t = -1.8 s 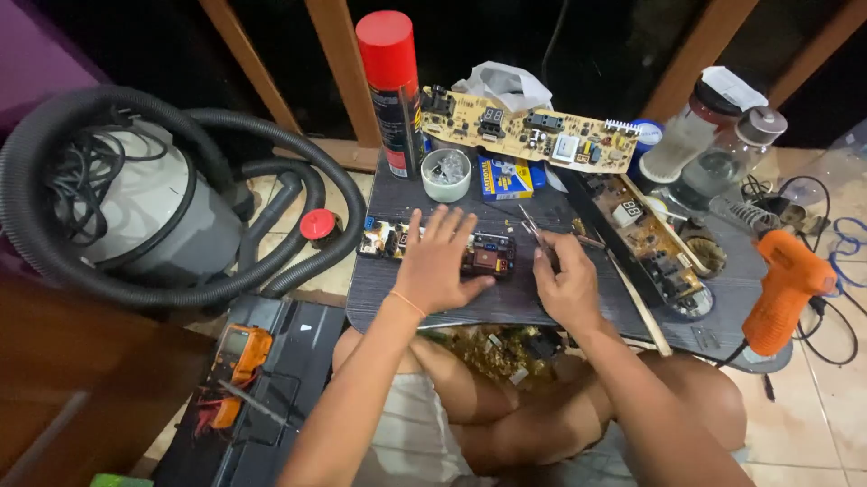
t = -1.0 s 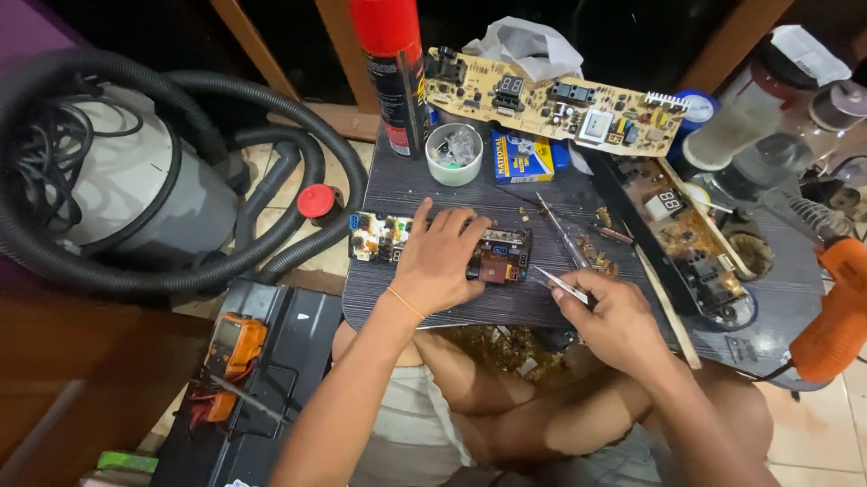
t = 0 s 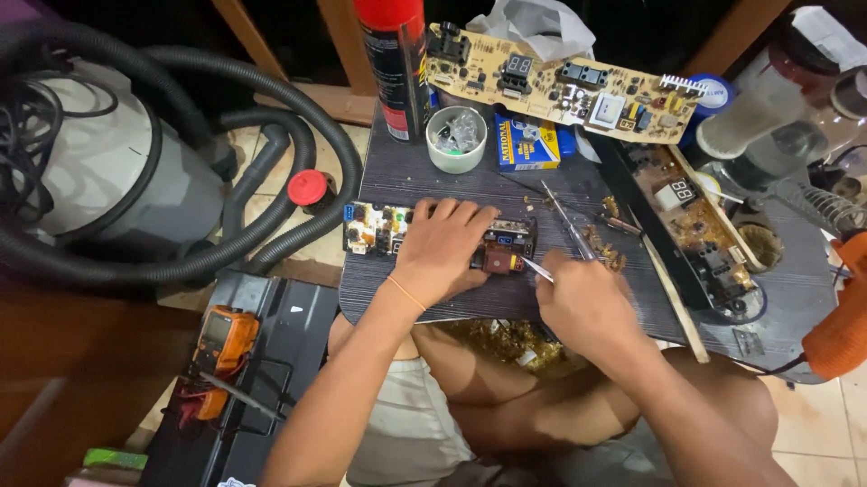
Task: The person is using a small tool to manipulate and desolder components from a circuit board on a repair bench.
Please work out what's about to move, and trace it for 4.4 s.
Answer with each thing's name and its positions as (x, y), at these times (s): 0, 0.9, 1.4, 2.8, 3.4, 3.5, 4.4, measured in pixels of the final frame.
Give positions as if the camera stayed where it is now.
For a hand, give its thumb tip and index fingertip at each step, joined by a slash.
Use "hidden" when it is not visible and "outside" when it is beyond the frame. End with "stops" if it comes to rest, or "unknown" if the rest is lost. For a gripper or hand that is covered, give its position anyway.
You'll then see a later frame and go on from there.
metal tweezers: (547, 275) (551, 259) (554, 254) (579, 274) hidden hidden (556, 278)
right hand: (547, 277)/(551, 281) (560, 274)/(561, 286) (552, 269)/(565, 283) (570, 287)/(575, 285) (564, 294)/(567, 302) (563, 290)/(560, 301) (567, 285)/(552, 291)

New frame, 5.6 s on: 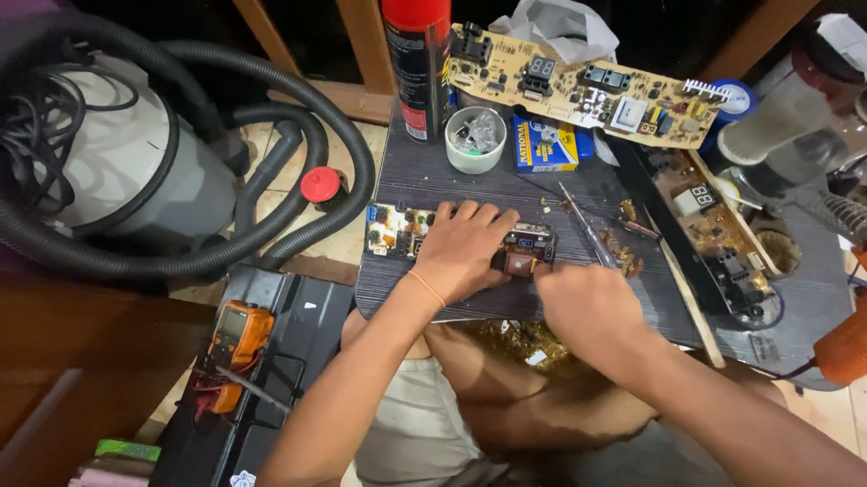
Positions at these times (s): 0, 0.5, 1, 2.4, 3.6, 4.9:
right hand: (560, 285)/(556, 293) (578, 279)/(570, 284) (589, 284)/(573, 287) (573, 272)/(563, 278) (579, 286)/(579, 288) (577, 268)/(566, 272)

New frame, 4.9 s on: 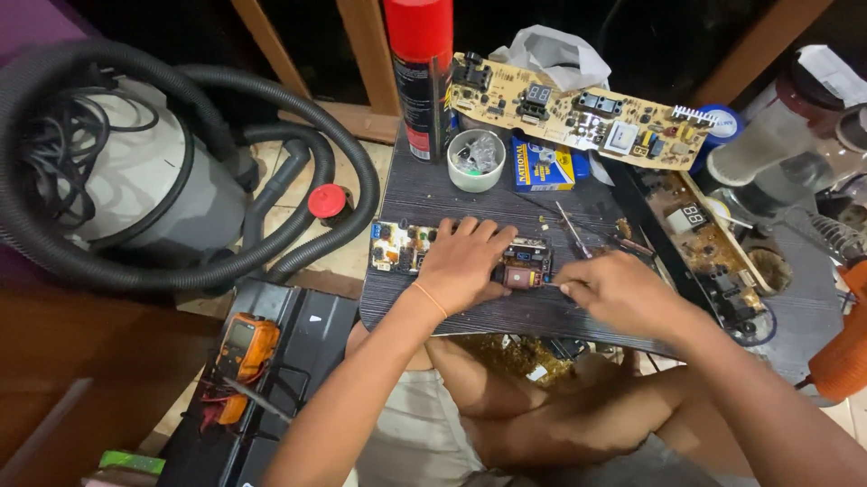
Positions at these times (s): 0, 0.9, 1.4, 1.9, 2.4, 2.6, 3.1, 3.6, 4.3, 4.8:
right hand: (572, 286)/(562, 290) (592, 294)/(576, 291) (587, 294)/(571, 298) (577, 298)/(570, 307) (577, 293)/(563, 295) (571, 294)/(566, 303) (595, 299)/(574, 291) (581, 308)/(575, 305) (570, 293)/(568, 304) (580, 294)/(563, 292)

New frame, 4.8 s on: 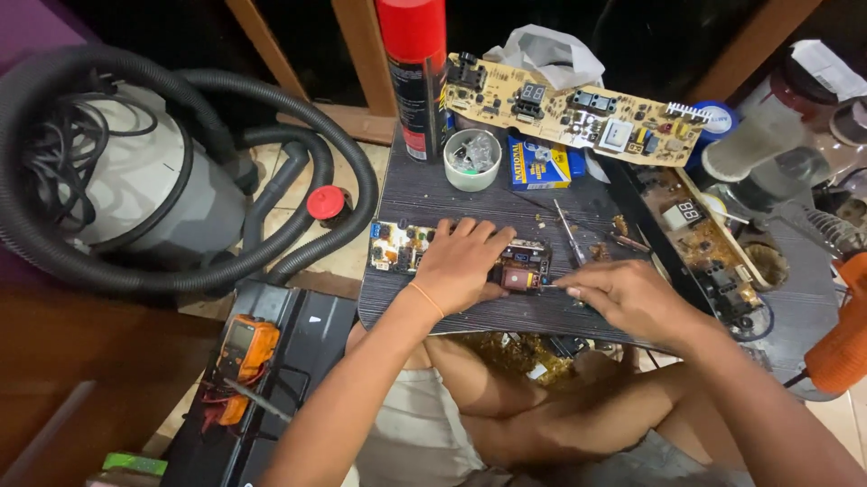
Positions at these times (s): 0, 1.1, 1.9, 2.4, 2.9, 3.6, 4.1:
small black-framed circuit board with digit display: (459, 257) (460, 255) (461, 255) (464, 258) (462, 257) (465, 263) (474, 269)
metal tweezers: (566, 287) hidden (604, 234) (609, 248) (608, 249) (599, 252) (595, 241)
left hand: (500, 293)/(508, 234) (497, 290)/(509, 233) (503, 290)/(511, 226) (509, 288)/(518, 233) (507, 292)/(516, 231) (503, 300)/(517, 238) (491, 314)/(527, 262)
right hand: (575, 292)/(559, 291) (582, 276)/(574, 287) (609, 240)/(593, 222) (610, 267)/(617, 253) (578, 283)/(590, 255) (612, 272)/(614, 247) (587, 279)/(586, 250)

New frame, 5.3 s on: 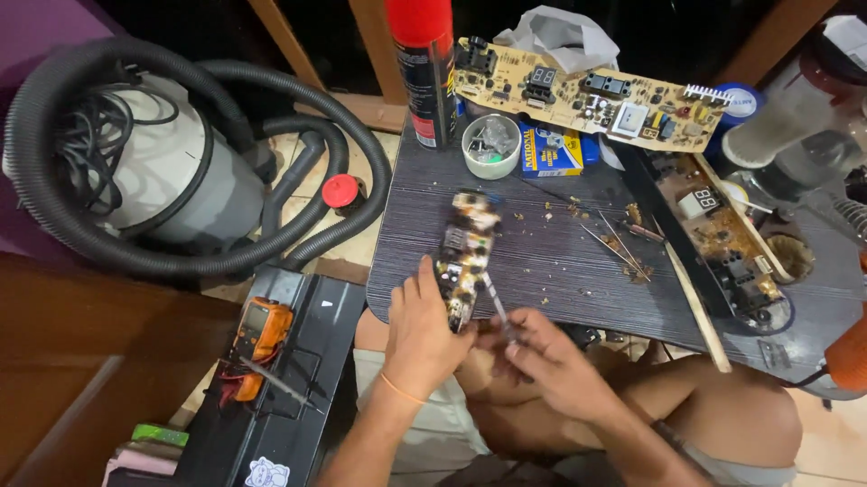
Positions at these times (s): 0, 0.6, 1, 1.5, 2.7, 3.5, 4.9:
small black-framed circuit board with digit display: (465, 264) (497, 218) (493, 216) (485, 215) (488, 235) (484, 226) (494, 226)
clear-handled tester screwdriver: (501, 314) (576, 256) (555, 208) (527, 211) (520, 279) (525, 230) (491, 221)
left hand: (470, 327)/(426, 259) (454, 257)/(469, 194) (475, 253)/(444, 195) (462, 256)/(435, 197) (458, 271)/(429, 210) (448, 268)/(437, 222) (453, 272)/(441, 221)
right hand: (511, 351)/(495, 327) (590, 271)/(563, 253) (573, 231)/(555, 228) (560, 241)/(537, 238) (570, 304)/(549, 279) (565, 265)/(547, 258) (533, 250)/(514, 247)

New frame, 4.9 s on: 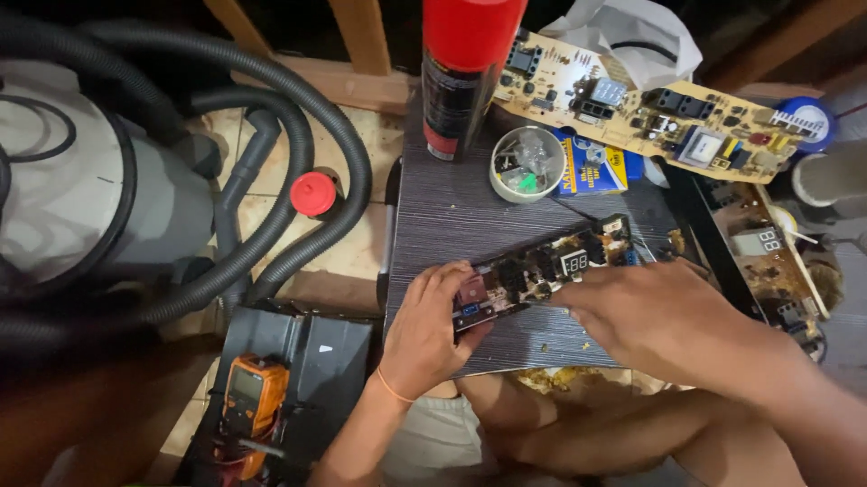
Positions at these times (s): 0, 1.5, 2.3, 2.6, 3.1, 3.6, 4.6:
clear-handled tester screwdriver: (562, 306) hidden (577, 312) (586, 316) stops
left hand: (484, 327)/(471, 270) (507, 323)/(489, 259) (512, 326)/(495, 257) (520, 330)/(494, 256) (527, 332)/(492, 254) (528, 335)/(492, 254) (502, 338)/(491, 250)
right hand: (592, 316)/(561, 303) (620, 302)/(610, 309) (611, 348)/(593, 323) (624, 349)/(594, 311) (616, 351)/(589, 313) stops

